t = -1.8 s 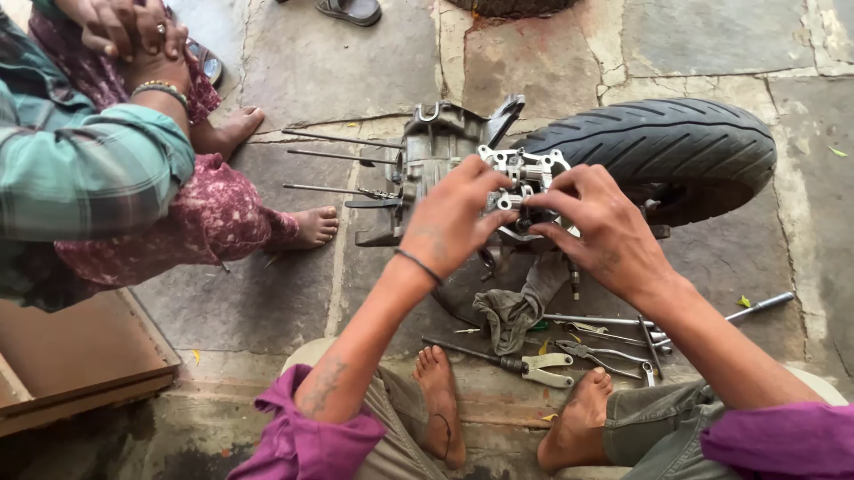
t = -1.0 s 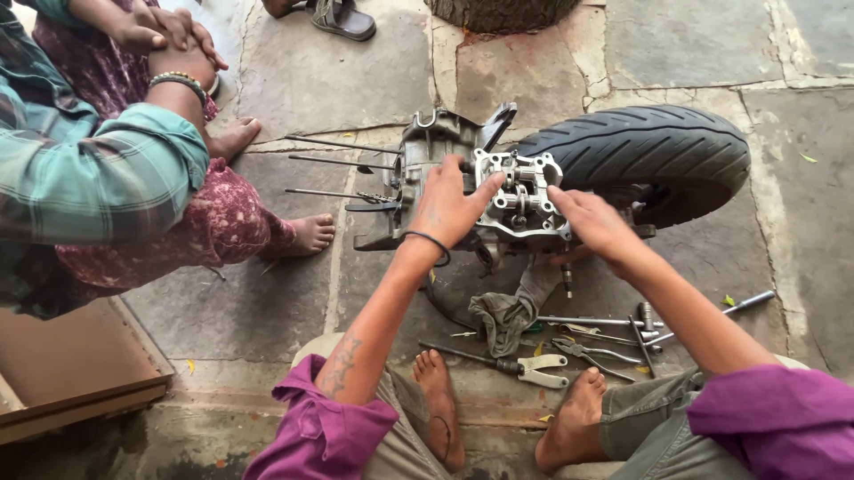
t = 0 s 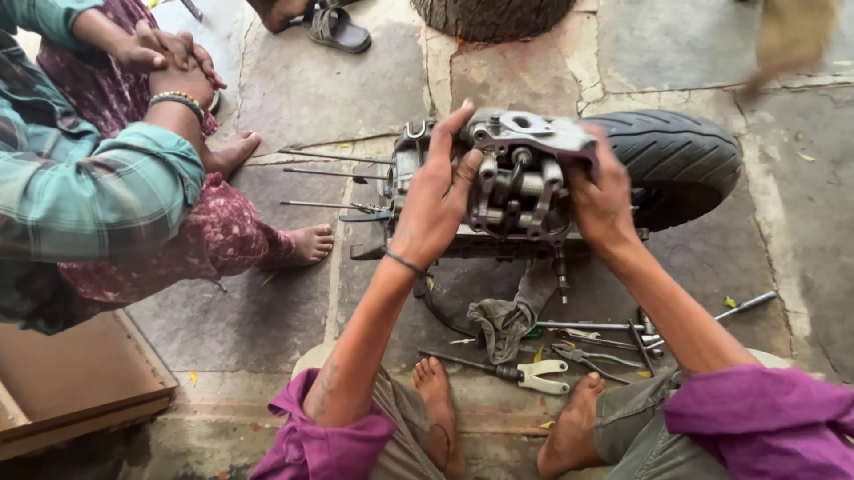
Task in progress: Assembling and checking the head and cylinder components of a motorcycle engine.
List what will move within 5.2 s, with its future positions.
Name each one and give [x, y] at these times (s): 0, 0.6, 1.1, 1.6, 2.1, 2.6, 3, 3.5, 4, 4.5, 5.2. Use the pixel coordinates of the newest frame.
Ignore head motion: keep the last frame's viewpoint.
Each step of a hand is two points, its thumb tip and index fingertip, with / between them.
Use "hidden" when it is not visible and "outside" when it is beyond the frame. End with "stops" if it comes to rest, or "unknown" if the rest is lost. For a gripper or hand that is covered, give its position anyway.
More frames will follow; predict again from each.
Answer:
silver engine cylinder head: [524, 173] [535, 165] [518, 161] [502, 154] [503, 153] [534, 139] [521, 140] [545, 172] [560, 174] [569, 167] [567, 167]
left hand: [478, 151]/[464, 101] [491, 138]/[476, 105] [450, 119]/[465, 119] [435, 107]/[454, 119] [436, 107]/[457, 110] [523, 145]/[466, 116] [470, 131]/[480, 129] [480, 139]/[481, 104] [523, 166]/[488, 109] [538, 219]/[474, 90] [522, 198]/[475, 92]
right hand: [564, 148]/[570, 127] [575, 122]/[551, 140] [572, 138]/[574, 121] [551, 153]/[565, 115] [548, 153]/[546, 111] [571, 138]/[602, 87] [519, 211]/[562, 118] [623, 155]/[560, 150] [605, 159]/[573, 103] [637, 153]/[592, 100] [633, 156]/[593, 117]

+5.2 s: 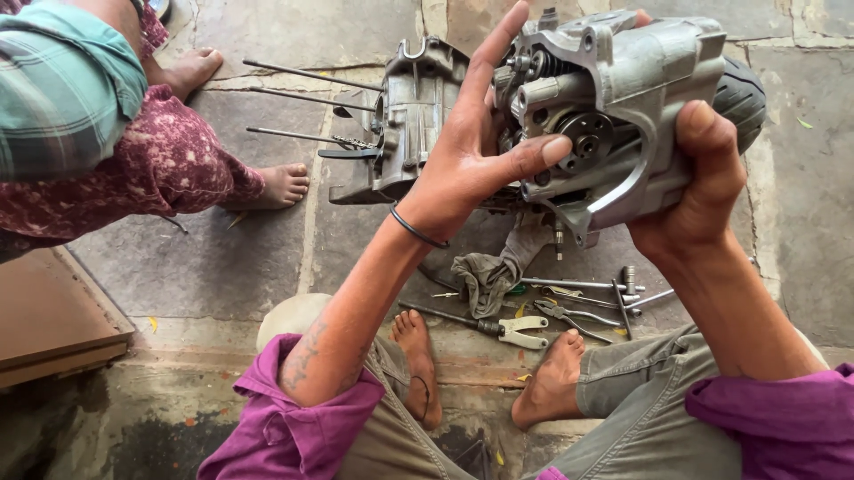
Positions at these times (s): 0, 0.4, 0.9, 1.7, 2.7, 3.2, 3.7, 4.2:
silver engine cylinder head: [614, 123] [582, 126] [576, 127] [598, 119] [592, 118] [592, 120] [604, 116] [592, 119]
left hand: [565, 155]/[515, 17] [548, 143]/[504, 27] [551, 141]/[500, 32] [553, 129]/[503, 33] [551, 118]/[502, 29] [555, 135]/[507, 39] [574, 152]/[515, 36] [552, 127]/[514, 41]
right hand: [697, 116]/[641, 67] [644, 118]/[612, 47] [638, 119]/[604, 52] [672, 99]/[608, 89] [667, 95]/[598, 86] [670, 98]/[613, 90] [694, 76]/[624, 75] [666, 88]/[605, 86]

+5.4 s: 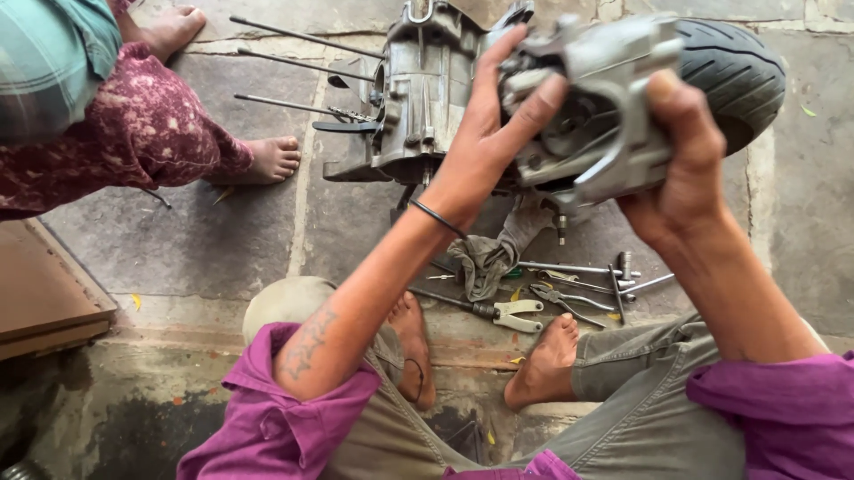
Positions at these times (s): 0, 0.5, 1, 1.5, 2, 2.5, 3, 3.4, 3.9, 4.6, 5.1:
silver engine cylinder head: [592, 109] [608, 105] [607, 101] [551, 78] [523, 68] [524, 83] [536, 94] [532, 91] [533, 89] [531, 93] [523, 76]
left hand: [551, 95]/[526, 29] [587, 111]/[530, 31] [551, 71]/[519, 38] [510, 9]/[504, 13] [518, 38]/[457, 17] [489, 54]/[458, 20] [496, 93]/[480, 30] [506, 92]/[480, 31] [505, 95]/[484, 33] [497, 81]/[484, 19] [490, 51]/outside
right hand: [661, 83]/[616, 86] [701, 55]/[624, 57] [696, 53]/[622, 38] [538, 67]/[580, 4] [510, 55]/[561, 12] [585, 85]/[615, 24] [569, 142]/[577, 71] [585, 140]/[551, 100] [599, 132]/[558, 91] [567, 166]/[550, 106] [597, 252]/[596, 243]

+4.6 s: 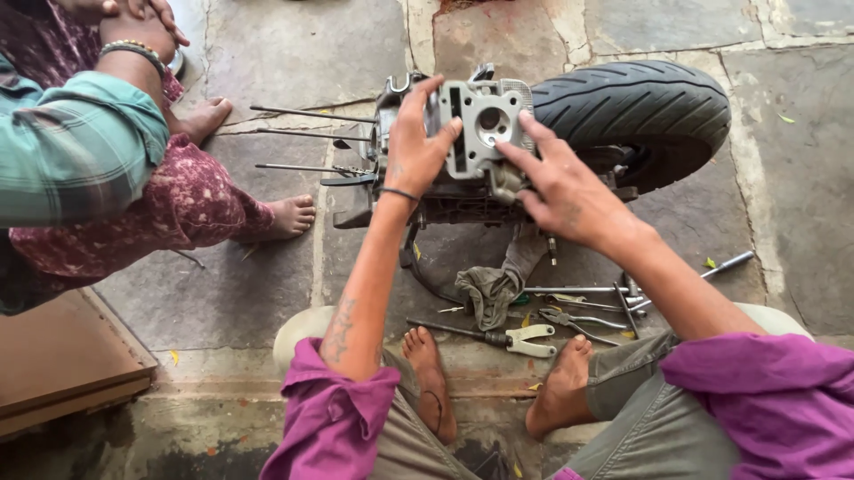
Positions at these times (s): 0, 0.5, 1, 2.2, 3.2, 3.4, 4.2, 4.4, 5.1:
silver engine cylinder head: [486, 131] [482, 119] [481, 110] [497, 135] [479, 112] [482, 102] [434, 96] [418, 96] [378, 105]
green-handled screwdriver: [528, 299] [528, 299] [528, 299] hidden [667, 147] [624, 136] [557, 154] [552, 159] [522, 176]
left hand: [457, 124]/[439, 77] [449, 101]/[423, 61] [436, 99]/[415, 63] [458, 122]/[441, 81] [436, 129]/[491, 121] [505, 195]/[524, 153] [468, 160]/[432, 130] [452, 156]/[412, 127] [414, 145]/[375, 139]
right hand: [526, 189]/[499, 140] [578, 263]/[578, 256] [562, 300]/[559, 288] [549, 321]/[547, 310] [653, 69]/[648, 80] [594, 108]/[597, 94] [520, 133]/[514, 119] [515, 136]/[511, 130] [488, 160]/[482, 151]

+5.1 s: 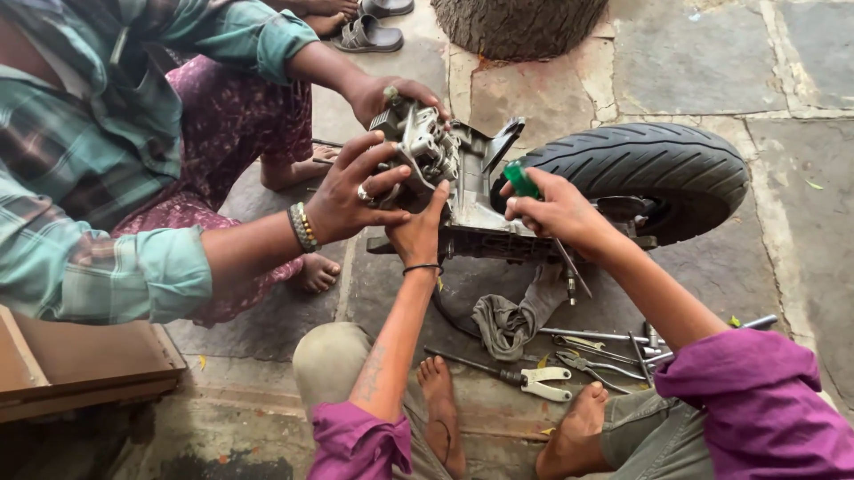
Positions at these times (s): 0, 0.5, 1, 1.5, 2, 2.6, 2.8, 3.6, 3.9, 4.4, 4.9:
silver engine cylinder head: [416, 149] [398, 166] [397, 165] [396, 174] [366, 179] [275, 101] stops
green-handled screwdriver: [543, 220] [539, 216] [570, 149] [570, 129] [546, 122] [526, 123] [558, 165] [571, 199] [575, 190] [649, 199] [652, 182]
left hand: [445, 186]/[409, 178] [433, 194]/[385, 180] [405, 203]/[377, 201] [426, 229]/[420, 215] [366, 140]/[364, 130] [449, 188]/[454, 161] [459, 215]/[465, 195] [524, 232]/[530, 222] [528, 234]/[534, 223] [596, 216]/[597, 220] [603, 220]/[600, 213]
right hand: [512, 203]/[506, 195] [512, 201]/[506, 190] [555, 147]/[569, 127] [571, 119]/[595, 93] [552, 112]/[590, 61] [530, 113]/[569, 73] [563, 154]/[593, 115] [572, 197]/[604, 164] [584, 185]/[607, 143] [663, 186]/[681, 164] [664, 156]/[686, 130]

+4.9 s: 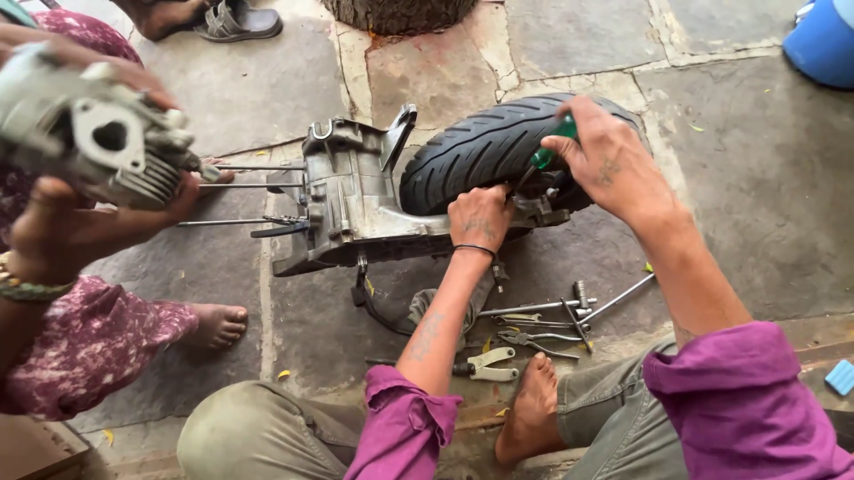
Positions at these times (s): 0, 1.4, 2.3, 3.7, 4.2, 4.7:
green-handled screwdriver: [540, 160] [533, 156] [471, 181] [447, 186] [447, 182] [447, 195]
left hand: [512, 199]/[508, 192] [514, 191]/[513, 179] [443, 203]/[441, 199] [448, 202]/[432, 203] [446, 202]/[434, 201] [446, 208]/[444, 204]
right hand: [548, 133]/[564, 103] [529, 131]/[554, 115] [478, 164]/[480, 138] [449, 172]/[454, 140] [443, 184]/[452, 147] [453, 177]/[447, 150]

